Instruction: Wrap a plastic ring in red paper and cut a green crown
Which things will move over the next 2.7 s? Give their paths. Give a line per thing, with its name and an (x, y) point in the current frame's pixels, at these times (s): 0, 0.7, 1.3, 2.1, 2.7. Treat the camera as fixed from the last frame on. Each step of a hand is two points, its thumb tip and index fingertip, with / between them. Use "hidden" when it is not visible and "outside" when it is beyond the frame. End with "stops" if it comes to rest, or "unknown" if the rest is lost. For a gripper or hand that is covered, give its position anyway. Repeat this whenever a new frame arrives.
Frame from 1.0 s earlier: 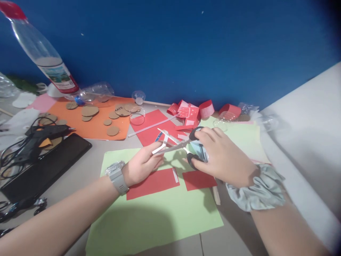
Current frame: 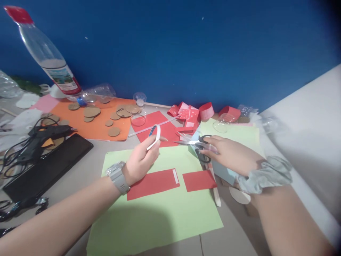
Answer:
thin roll of white tape: (154, 137) (160, 140) (162, 145) (154, 139) (154, 139)
small piece of white tape: hidden hidden (202, 139) (182, 164) (148, 179)
left hand: (159, 142)/(166, 142) (165, 150)/(167, 157) (170, 156)/(162, 167) (157, 232)/(163, 211) (181, 238)/(178, 193)
right hand: (205, 147)/(204, 147) (188, 148)/(183, 137) (209, 131)/(211, 139) (180, 157)/(181, 162) (145, 173)/(147, 172)

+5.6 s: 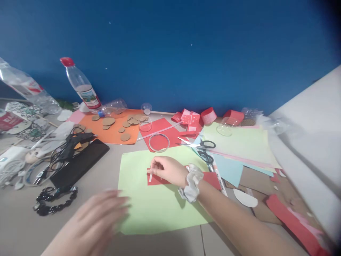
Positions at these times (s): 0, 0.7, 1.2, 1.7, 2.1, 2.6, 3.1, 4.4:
left hand: (113, 228)/(128, 216) (172, 223)/(173, 194) (172, 233)/(171, 194) (172, 233)/(171, 195) (172, 232)/(171, 193) (172, 231)/(171, 194) (173, 235)/(172, 197) (174, 238)/(175, 202)

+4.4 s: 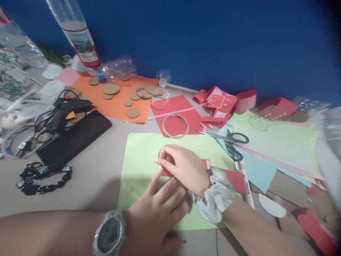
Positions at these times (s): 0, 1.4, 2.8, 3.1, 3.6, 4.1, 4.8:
red paper strip with taped ends: (182, 169) (182, 169) (182, 169) (182, 169) (182, 169) (182, 169) (198, 151)
left hand: (188, 242)/(190, 200) (189, 238)/(190, 198) (188, 239)/(188, 199) (188, 245)/(191, 202) (187, 243)/(193, 199) (183, 237)/(194, 199) (191, 144)/(179, 156)
right hand: (160, 160)/(164, 163) (165, 157)/(164, 162) (161, 156)/(160, 144) (158, 160)/(159, 151) (162, 157)/(162, 153) (161, 157)/(164, 156) (203, 154)/(203, 138)

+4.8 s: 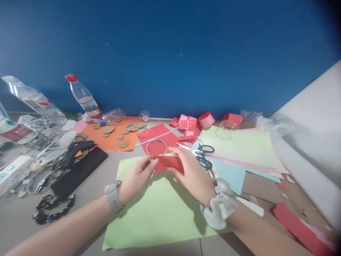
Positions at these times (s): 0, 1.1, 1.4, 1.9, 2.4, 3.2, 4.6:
red paper strip with taped ends: (168, 164) (175, 163) (172, 168) (174, 162) (169, 154) (173, 158) (157, 155)
small piece of white tape: hidden (166, 165) (160, 177) (166, 165) (167, 155) hidden hidden
left hand: (159, 159)/(155, 170) (167, 161)/(161, 174) (165, 161)/(156, 171) (169, 164)/(166, 176) (166, 162)/(167, 170) (165, 167)/(167, 169) (145, 151)/(146, 155)
right hand: (171, 165)/(168, 154) (170, 171)/(166, 177) (170, 174)/(165, 181) (171, 172)/(169, 177) (174, 166)/(167, 157) (171, 164)/(167, 165) (169, 161)/(168, 150)

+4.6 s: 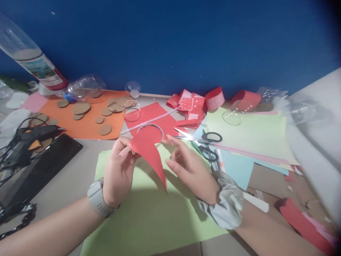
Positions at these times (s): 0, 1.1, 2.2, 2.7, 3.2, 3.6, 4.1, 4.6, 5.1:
red paper strip with taped ends: (150, 151) (154, 134) (156, 128) (152, 135) (141, 135) (157, 147) (144, 155) (147, 153) (145, 151)
plain red paper strip: (213, 176) (213, 176) (213, 176) (213, 176) (213, 176) (213, 176) (205, 181) (199, 185) (199, 209)
left hand: (132, 146)/(134, 152) (162, 162)/(157, 179) (163, 165)/(160, 178) (163, 164)/(159, 177) (153, 156)/(154, 170) (164, 161)/(160, 176) (142, 142)/(154, 144) (147, 144)/(157, 141) (136, 139)/(146, 136)
right hand: (167, 158)/(165, 140) (168, 174)/(169, 182) (170, 169)/(170, 180) (171, 167)/(170, 177) (208, 136)/(204, 133) (176, 150)/(177, 161) (168, 172)/(163, 171) (205, 178)/(200, 179) (177, 184)/(185, 191)

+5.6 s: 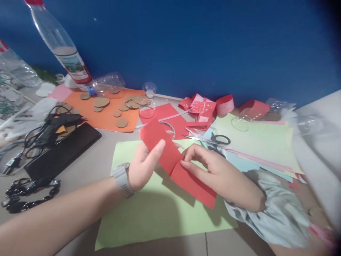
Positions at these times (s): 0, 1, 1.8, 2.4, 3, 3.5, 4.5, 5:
red paper strip with taped ends: (161, 146) (164, 146) (149, 139) (146, 140) (146, 139) (145, 138) (144, 135) (144, 133)
plain red paper strip: (194, 184) (192, 192) (182, 165) (182, 164) (184, 160) stops
left hand: (164, 140)/(174, 136) (177, 153)/(187, 167) (172, 143)/(172, 150) (171, 144)/(171, 148) (169, 140)/(166, 141) stops
right hand: (183, 159)/(189, 166) (178, 165)/(184, 172) (179, 155)/(185, 161) (178, 152)/(189, 162) (180, 150)/(186, 161) stops

